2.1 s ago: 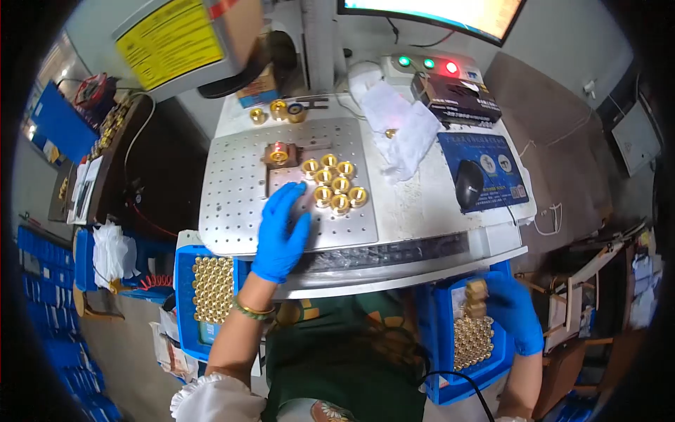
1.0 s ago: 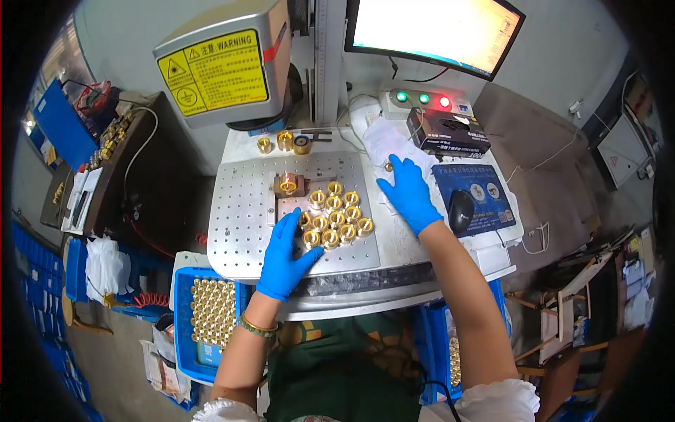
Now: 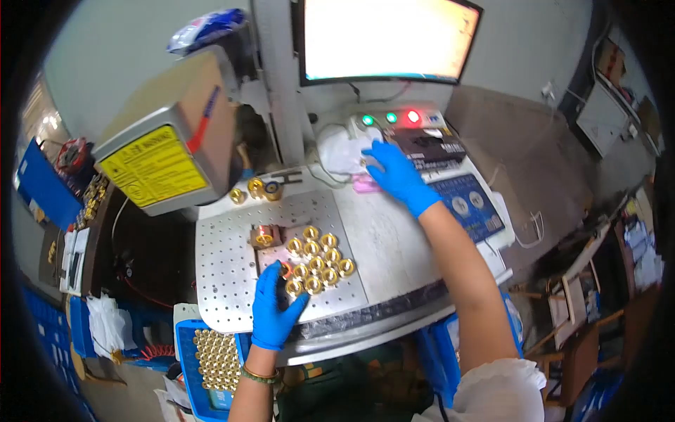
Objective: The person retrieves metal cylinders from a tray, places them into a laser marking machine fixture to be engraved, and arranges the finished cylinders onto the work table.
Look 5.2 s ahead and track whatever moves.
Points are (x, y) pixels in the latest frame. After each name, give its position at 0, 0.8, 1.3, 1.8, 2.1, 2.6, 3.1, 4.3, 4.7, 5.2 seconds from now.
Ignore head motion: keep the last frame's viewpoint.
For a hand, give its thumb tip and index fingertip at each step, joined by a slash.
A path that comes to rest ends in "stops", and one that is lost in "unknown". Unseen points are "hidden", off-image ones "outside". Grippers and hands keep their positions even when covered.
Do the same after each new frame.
bunch of brass cylinders: hidden hidden (475, 331) (343, 231) (333, 226) stops
left hand: (305, 297)/(279, 265) (290, 296)/(271, 262) (305, 299)/(278, 264) (310, 301)/(283, 265) (309, 299)/(283, 263) (295, 293)/(276, 262) (288, 295)/(270, 264) (300, 295)/(274, 262) (296, 292)/(276, 261) (313, 297)/(277, 262)
right hand: (372, 170)/(369, 154) (465, 335)/(464, 330) (479, 335)/(474, 328) (347, 231)/(336, 222) (340, 224)/(330, 217) (494, 316)/(495, 313) (479, 323)/(480, 319) (468, 291)/(467, 282) (459, 359)/(458, 354) (476, 348)/(470, 339)

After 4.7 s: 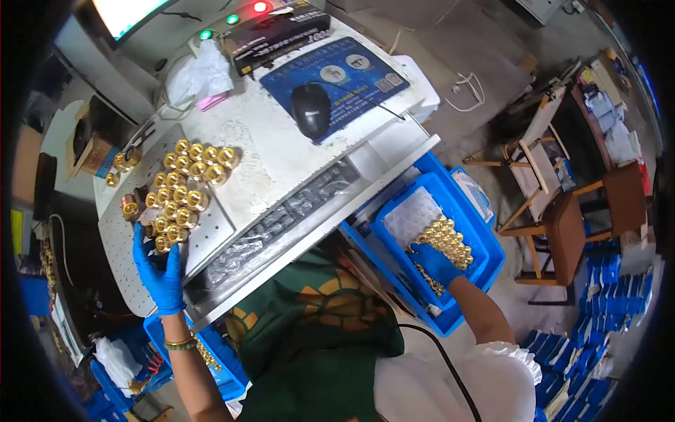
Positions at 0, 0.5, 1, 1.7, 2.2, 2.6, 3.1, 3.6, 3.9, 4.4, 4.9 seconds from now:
bunch of brass cylinders: hidden (406, 247) (204, 123) (211, 127) stops
bunch of brass cylinders: hidden hidden hidden hidden hidden hidden hidden (345, 205) (245, 136) (241, 129) (241, 129)
right hand: (412, 257)/(411, 250) (416, 247)/(404, 237) (214, 122)/(204, 121) (434, 234)/(430, 225) (190, 260)/(185, 260) (444, 234)/(439, 227) (423, 242)/(420, 238) (361, 211)/(342, 195) (250, 132)/(238, 129) (427, 183)/(423, 182) (431, 221)/(438, 207)

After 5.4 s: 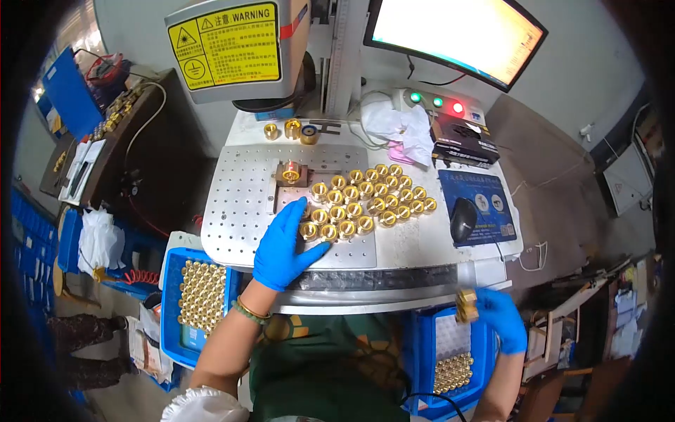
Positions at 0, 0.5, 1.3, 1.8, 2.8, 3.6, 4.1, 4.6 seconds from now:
bunch of brass cylinders: (465, 306) (406, 231) (422, 231) stops
brass cylinder: (291, 172) (291, 172) (291, 172) (291, 173) (281, 222) (276, 222) stops
brass cylinder: hidden hidden (281, 204) (300, 172) (286, 174) stops
brass cylinder: hidden hidden hidden hidden (302, 230) (302, 221) (299, 218) (283, 197)
left hand: (327, 246)/(304, 202) (320, 244)/(297, 200) (276, 211)/(283, 192) (294, 179)/(278, 152) (285, 231)/(278, 209) (282, 233)/(277, 205) (298, 229)/(298, 202) (284, 207)/(287, 191)
right hand: (471, 310)/(466, 292) (416, 237)/(407, 227) (289, 211)/(286, 196) (312, 181)/(311, 161) (309, 224)/(307, 211) (313, 230)/(308, 217) (316, 233)/(307, 207) (298, 215)/(292, 185)

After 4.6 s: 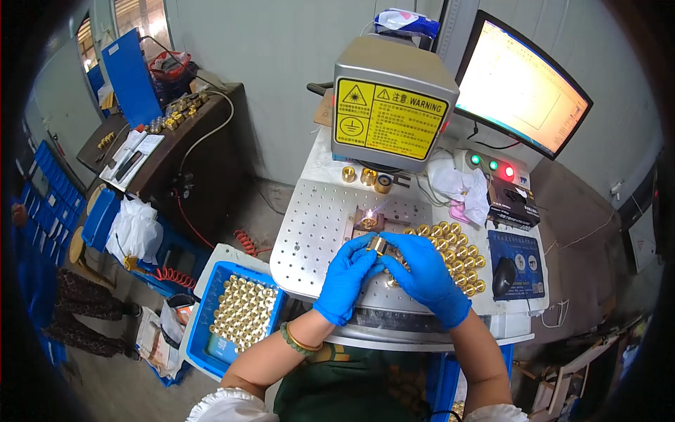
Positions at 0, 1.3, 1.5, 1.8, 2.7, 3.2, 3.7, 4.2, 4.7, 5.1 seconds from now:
brass cylinder: (368, 220) (366, 214) (343, 220) (334, 256) hidden hidden (338, 260) stops
brass cylinder: (378, 245) (382, 214) (370, 214) (369, 220) (369, 220) (369, 220) (369, 220) (369, 220) (369, 216) (357, 205)
brass cylinder: hidden hidden hidden hidden (370, 245) (381, 229) (387, 221) (386, 219) (386, 219) (378, 218)
left hand: (372, 252)/(372, 237) (373, 225)/(366, 201) (351, 230)/(343, 214) (342, 263)/(336, 246) (366, 249)/(370, 231) (354, 233)/(355, 219) (358, 230)/(349, 201) (367, 237)/(362, 204) (369, 236)/(365, 199) (364, 218)/(360, 199)
right hand: (386, 262)/(386, 235) (390, 218)/(391, 209) (378, 217)/(378, 207) (381, 223)/(381, 211) (379, 261)/(376, 240) (389, 243)/(390, 221) (395, 230)/(396, 215) (393, 226)/(393, 213) (393, 226)/(393, 213) (385, 221)/(386, 212)

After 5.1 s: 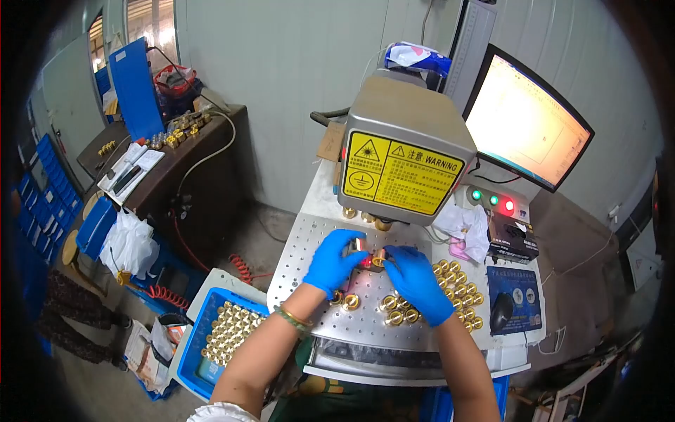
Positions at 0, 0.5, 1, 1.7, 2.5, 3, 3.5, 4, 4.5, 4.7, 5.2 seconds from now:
brass cylinder: (359, 246) (320, 305) hidden hidden hidden hidden hidden hidden hidden hidden hidden
brass cylinder: (379, 258) (369, 258) (369, 258) (369, 258) (369, 258) (369, 258) (369, 258) (369, 258) (368, 258) (358, 253) (352, 300)
brass cylinder: hidden hidden hidden hidden hidden hidden hidden (382, 324) (388, 265) (378, 259) (370, 257)
left hand: (365, 258)/(361, 238) (323, 312)/(322, 290) (327, 318)/(330, 299) (327, 310)/(333, 304) (221, 365)/(216, 355) (219, 370)/(215, 368) (226, 344)/(220, 339) (379, 335)/(381, 306) (373, 265)/(365, 237) (363, 267)/(355, 244) (358, 307)/(352, 293)
right hand: (385, 262)/(387, 252) (373, 275)/(377, 246) (384, 319)/(378, 318) (424, 336)/(412, 353) (388, 363)/(377, 371) (373, 374)/(368, 380) (415, 331)/(410, 326) (392, 329)/(392, 319) (394, 275)/(394, 259) (385, 265)/(386, 254) (376, 263)/(379, 251)

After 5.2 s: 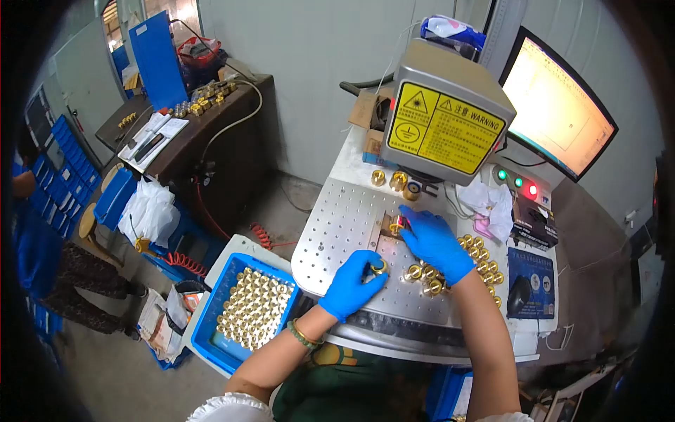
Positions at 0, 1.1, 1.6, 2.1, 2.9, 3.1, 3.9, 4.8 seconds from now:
brass cylinder: (398, 225) (398, 227) (398, 227) (398, 227) (398, 227) (398, 225) (366, 265) hidden
brass cylinder: hidden (401, 265) (404, 247) (375, 310) (429, 232) (425, 229) (397, 225) (400, 230)
left hand: (384, 274)/(378, 260) (392, 265)/(402, 253) (400, 281)/(396, 251) (415, 322)/(425, 312) (398, 243)/(398, 205) (399, 242)/(400, 205) (374, 275)/(371, 253) (409, 269)/(408, 242)
right hand: (404, 231)/(407, 220) (405, 280)/(407, 257) (410, 262)/(416, 239) (398, 304)/(386, 278) (435, 240)/(436, 224) (432, 238)/(432, 223) (403, 231)/(404, 220) (421, 262)/(415, 249)

